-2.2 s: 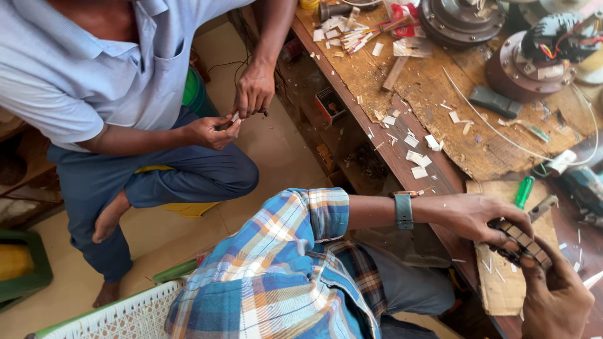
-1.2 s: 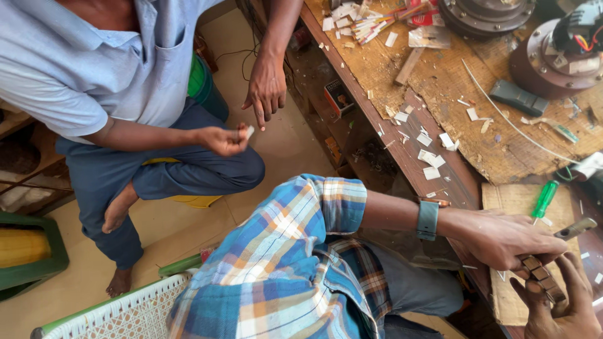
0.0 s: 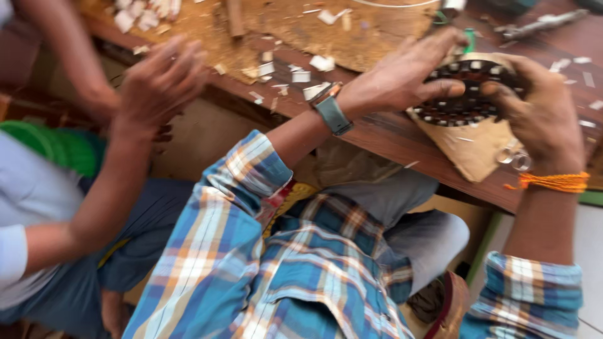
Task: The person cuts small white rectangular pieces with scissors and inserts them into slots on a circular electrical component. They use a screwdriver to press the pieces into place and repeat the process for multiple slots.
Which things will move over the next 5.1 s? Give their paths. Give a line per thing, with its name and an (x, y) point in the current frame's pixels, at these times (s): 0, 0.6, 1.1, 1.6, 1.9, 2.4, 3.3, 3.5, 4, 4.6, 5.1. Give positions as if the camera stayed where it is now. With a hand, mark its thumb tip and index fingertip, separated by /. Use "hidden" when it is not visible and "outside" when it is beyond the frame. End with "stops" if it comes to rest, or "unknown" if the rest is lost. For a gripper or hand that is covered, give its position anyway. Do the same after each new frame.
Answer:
steel scissors: (514, 156) (514, 156) (514, 156) (514, 156) (548, 154) (508, 210) (395, 202) (398, 201) (400, 196) (396, 195) (465, 241)
small white insulation paper piece: (301, 76) (301, 75) (292, 116) (316, 146) hidden hidden (410, 174) (410, 173) (407, 168) (402, 161) (429, 208)
left hand: (463, 82)/(469, 30) (286, 77)/(298, 64) (287, 119)/(294, 108) (310, 140)/(320, 138) (361, 148)/(366, 145) (435, 176)/(437, 171) (418, 164)/(416, 165) (417, 164)/(415, 163) (413, 158)/(410, 160) (409, 149)/(405, 154) (425, 203)/(451, 202)
right hand: (481, 88)/(485, 66) (501, 136)/(501, 121) (544, 198)/(544, 186) (544, 193)/(534, 189) (496, 151)/(528, 145) (492, 224)/(538, 202) (373, 252)/(369, 212) (374, 250)/(368, 213) (371, 249)/(367, 210) (364, 234)/(368, 210) (436, 223)/(456, 207)

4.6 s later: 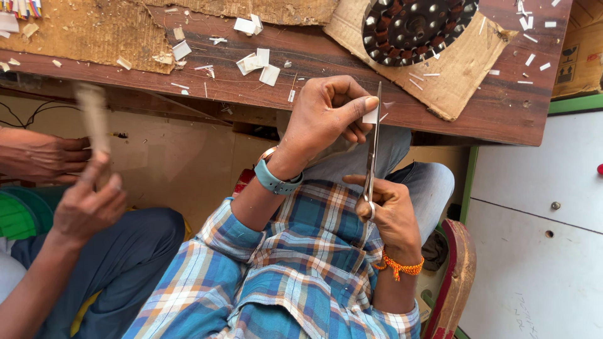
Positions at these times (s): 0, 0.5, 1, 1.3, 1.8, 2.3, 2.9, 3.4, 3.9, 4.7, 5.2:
steel scissors: (373, 153) (489, 176) (497, 193) (486, 175) (517, 176) (404, 165) (393, 173) (386, 170) (384, 171) (380, 169) (380, 167)
small white insulation paper piece: (370, 115) (412, 159) hidden hidden hidden (397, 125) (381, 129) (381, 130) (383, 133) (377, 131) (377, 131)
left hand: (375, 99)/(371, 106) (406, 156)/(434, 146) (422, 185)/(433, 168) (411, 172)/(410, 168) (421, 158)/(434, 153) (396, 118)/(399, 107) (382, 121)/(381, 116) (382, 121)/(379, 120) (384, 123)/(382, 120) (380, 120)/(377, 121) (380, 119)/(377, 121)
right hand: (351, 208)/(348, 181) (423, 174)/(439, 151) (424, 185)/(435, 176) (408, 176)/(419, 160) (425, 151)/(438, 147) (378, 210)/(367, 168) (364, 236)/(351, 193) (364, 233)/(348, 195) (365, 236)/(351, 196) (360, 229)/(353, 197) (359, 227)/(355, 197)

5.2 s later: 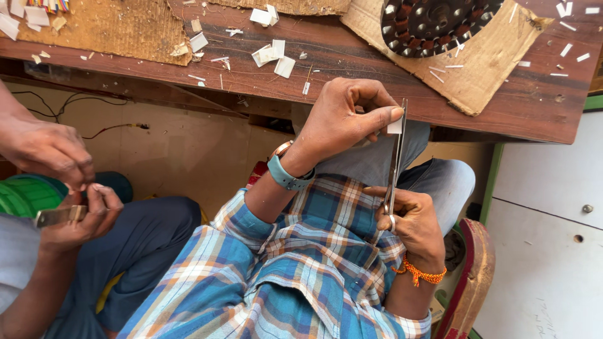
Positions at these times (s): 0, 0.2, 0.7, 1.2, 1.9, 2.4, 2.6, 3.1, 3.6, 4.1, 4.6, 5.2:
steel scissors: (397, 162) (400, 165) (504, 165) (403, 168) (400, 162) (518, 155) (596, 109) (545, 45) stops
small white insulation paper piece: (395, 125) (398, 125) (430, 112) (416, 115) (404, 120) (402, 85) (395, 74) (412, 103) (409, 112) (422, 119) (421, 112) (420, 104)
left hand: (398, 113)/(395, 114) (401, 113)/(398, 115) (419, 112)/(422, 104) (406, 113)/(411, 108) (400, 112)/(404, 110) (391, 86)/(395, 78) (391, 82)/(391, 69) (403, 102)/(401, 98) (402, 114)/(406, 108) (414, 121)/(416, 116) (408, 106)/(404, 98) (414, 108)/(413, 98)
right hand: (373, 223)/(370, 192) (379, 220)/(373, 199) (441, 193)/(436, 158) (370, 227)/(372, 183) (367, 223)/(370, 193) (463, 190)/(467, 165) (531, 156)/(573, 125) (480, 92)/(485, 67) (416, 118)/(420, 105) (426, 130)/(437, 119) (412, 101)/(409, 89) (424, 98)/(433, 82)

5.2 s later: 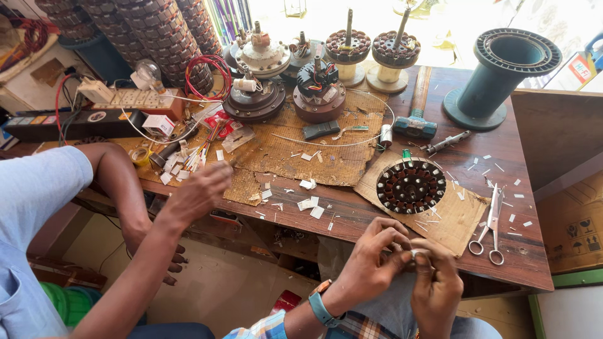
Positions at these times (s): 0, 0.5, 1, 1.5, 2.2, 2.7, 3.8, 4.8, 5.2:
round slotted motor stator with shaft: (411, 186) (411, 186) (411, 186) (411, 186) (411, 186) (411, 186) (431, 209) (419, 199) (420, 212)
small white insulation paper piece: (414, 253) hidden hidden hidden (418, 283) hidden (467, 312) (472, 240) (474, 217)
left hand: (408, 255)/(405, 247) (403, 258)/(401, 255) (407, 261)/(407, 260) (406, 259)/(404, 253) (409, 290)/(417, 276) (416, 291)/(415, 284) (427, 215)/(432, 183) (419, 202)/(413, 182) (423, 214)/(421, 191)
right hand: (418, 251)/(423, 240) (410, 261)/(414, 252) (415, 268)/(419, 259) (415, 259)/(418, 253) (426, 283)/(425, 278) (426, 291)/(422, 286) (474, 314)/(481, 314) (451, 210)/(454, 205) (472, 218)/(475, 216)

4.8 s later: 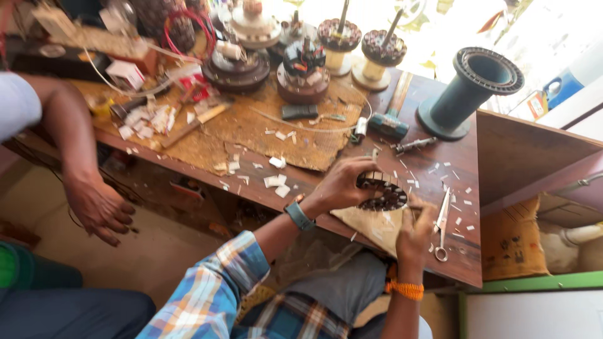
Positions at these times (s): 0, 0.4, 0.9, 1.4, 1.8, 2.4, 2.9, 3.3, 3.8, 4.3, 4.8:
round slotted motor stator with shaft: (382, 191) (380, 204) (384, 206) (381, 204) (386, 210) (381, 204) (382, 215) (383, 205) (390, 210) stops
small white insulation paper piece: (422, 236) (427, 216) (410, 223) (381, 220) (379, 230) (378, 222) (380, 238) (384, 230) (409, 221) (400, 217) (401, 217)
left hand: (381, 195)/(379, 174) (382, 207)/(384, 185) (383, 214)/(389, 189) (376, 216)/(392, 192) (376, 225)/(392, 196) (373, 215)/(380, 190) (379, 226)/(386, 205) (378, 216)/(385, 199) (388, 217)/(388, 199) (391, 219)/(391, 205) (392, 220)/(391, 204)
right hand: (408, 208)/(412, 204) (425, 217)/(428, 215) (413, 222)/(416, 222) (383, 219)/(387, 218) (380, 229)/(384, 229) (380, 220)/(385, 222) (381, 237)/(392, 239) (385, 231)/(397, 234) (410, 220)/(419, 224) (403, 220)/(407, 217) (406, 220)/(409, 218)

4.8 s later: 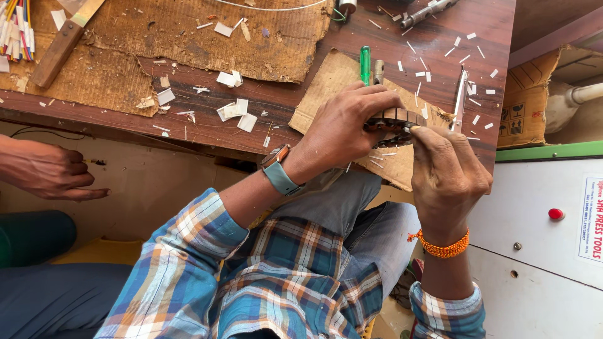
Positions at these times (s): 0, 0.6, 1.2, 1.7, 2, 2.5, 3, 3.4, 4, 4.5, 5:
round slotted motor stator with shaft: (394, 127) (397, 126) (389, 125) (395, 127) (404, 128) (417, 130) (399, 142) (371, 139) (372, 141) (371, 155) (373, 166)
left hand: (395, 132)/(394, 112) (400, 135)/(403, 116) (388, 138)/(412, 110) (383, 136)/(414, 111) (390, 136)/(421, 114) (391, 139)/(428, 117) (388, 153)/(427, 140) (365, 158)/(374, 114) (369, 155)/(368, 126) (368, 167)/(367, 141) (366, 178)/(362, 149)
right hand: (414, 132)/(420, 132) (413, 134)/(419, 132) (406, 134)/(412, 133) (410, 139)/(410, 136) (418, 146)/(411, 138) (420, 149)/(413, 140) (393, 153)/(438, 139) (375, 149)/(393, 116) (373, 153)/(389, 125) (369, 162)/(382, 139) (375, 168)/(396, 146)

